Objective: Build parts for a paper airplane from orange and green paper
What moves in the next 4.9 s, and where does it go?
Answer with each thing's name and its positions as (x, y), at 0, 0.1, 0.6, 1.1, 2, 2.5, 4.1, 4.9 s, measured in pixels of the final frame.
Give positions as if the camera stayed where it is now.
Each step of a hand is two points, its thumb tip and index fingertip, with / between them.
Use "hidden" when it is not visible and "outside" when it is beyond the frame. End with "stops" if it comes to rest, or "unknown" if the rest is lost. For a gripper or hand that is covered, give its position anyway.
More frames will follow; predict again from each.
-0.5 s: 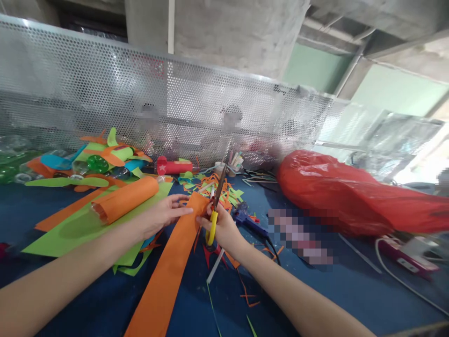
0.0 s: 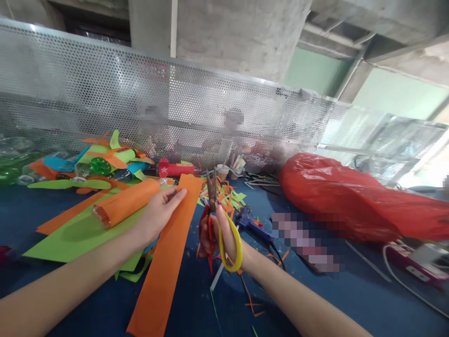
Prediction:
orange paper strip: (172, 243) (175, 245) (183, 242) (184, 241) (192, 243) (193, 241) hidden (170, 249)
left hand: (189, 190)/(190, 195) (190, 190)/(191, 195) (185, 188)/(186, 196) (185, 188)/(187, 196) (186, 190)/(182, 203) (186, 191)/(188, 199) unknown
right hand: (218, 202)/(204, 230) (210, 209)/(200, 236) (202, 223)/(204, 249) (199, 226)/(206, 248) (203, 219)/(206, 245) (201, 219)/(208, 241) (208, 216)/(206, 243) (207, 213)/(212, 239)

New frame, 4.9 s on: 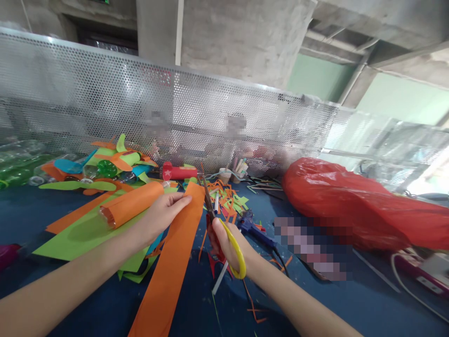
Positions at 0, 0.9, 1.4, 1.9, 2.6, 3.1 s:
orange paper strip: (174, 251) (153, 244) (145, 238) (158, 230) (140, 216) hidden
scissors with yellow and red handles: (215, 220) (214, 219) (212, 220) (216, 220) (212, 226) (209, 231)
left hand: (194, 198)/(196, 205) (188, 195)/(191, 200) (186, 193)/(187, 198) (208, 226)/(201, 239) (190, 205)/(193, 214) unknown

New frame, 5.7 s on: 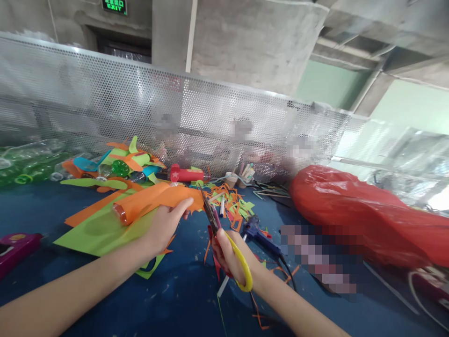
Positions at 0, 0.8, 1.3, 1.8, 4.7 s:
orange paper strip: (163, 199) (160, 193) (172, 186) (176, 185) (179, 208)
scissors with yellow and red handles: hidden (216, 232) (215, 234) (218, 233) (231, 219)
left hand: (190, 198)/(186, 214) (188, 193)/(188, 202) (193, 195)/(188, 195) (198, 201)/(193, 195) (154, 171)/(189, 183)

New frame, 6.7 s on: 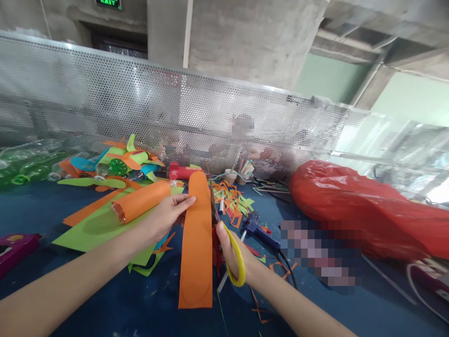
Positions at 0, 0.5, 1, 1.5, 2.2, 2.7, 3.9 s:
orange paper strip: (197, 234) (201, 234) (204, 234) (203, 234) (192, 213) (185, 208) (186, 237)
scissors with yellow and red handles: (219, 225) (219, 223) (219, 223) (218, 222) (222, 217) (226, 212) (220, 224)
left hand: (199, 199)/(203, 200) (200, 200)/(203, 203) (202, 200)/(204, 206) (202, 200)/(202, 206) (184, 187)/(184, 191) (177, 191)/(166, 169) (199, 196)/(198, 192)
right hand: (212, 224)/(204, 239) (212, 223)/(205, 237) (212, 222)/(210, 239) (211, 222)/(215, 242) (203, 231)/(216, 233) (210, 233)/(218, 228) (221, 220)/(210, 244)

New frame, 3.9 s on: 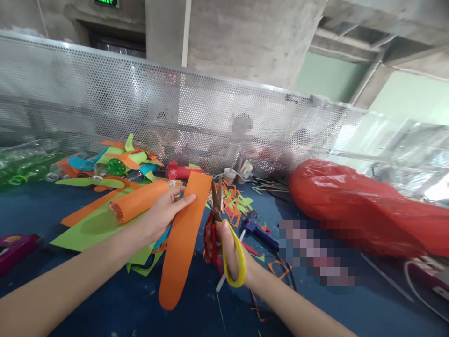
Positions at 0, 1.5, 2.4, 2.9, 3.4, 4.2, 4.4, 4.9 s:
orange paper strip: (185, 236) (185, 236) (189, 238) (197, 241) (202, 243) (198, 239) (185, 234) (176, 218)
left hand: (197, 196)/(196, 191) (197, 199)/(191, 199) (197, 200)/(195, 196) (202, 200)/(200, 196) (203, 201)/(202, 198) (201, 198)/(202, 195) (196, 194)/(196, 197) (190, 187)/(194, 187)
right hand: (220, 220)/(209, 243) (209, 225)/(214, 244) (209, 224)/(214, 245) (210, 222)/(214, 245) (211, 221)/(211, 243) (211, 221)/(217, 243) (213, 219)/(219, 243) (212, 219)/(222, 242)

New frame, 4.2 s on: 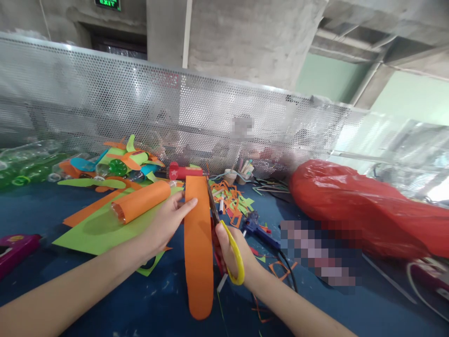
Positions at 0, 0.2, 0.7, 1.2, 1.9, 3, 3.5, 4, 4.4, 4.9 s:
orange paper strip: (199, 240) (186, 234) (176, 219) (174, 223) (173, 223) (173, 221) (166, 217) (160, 228) (168, 213) (159, 193)
left hand: (201, 198)/(202, 195) (196, 195)/(197, 197) (191, 188)/(195, 187) (191, 188)/(194, 188) (196, 193)/(198, 196) (194, 194)/(196, 195) (192, 191)/(193, 193) (186, 194)/(185, 189) (207, 212)/(205, 229) (189, 192)/(191, 204)

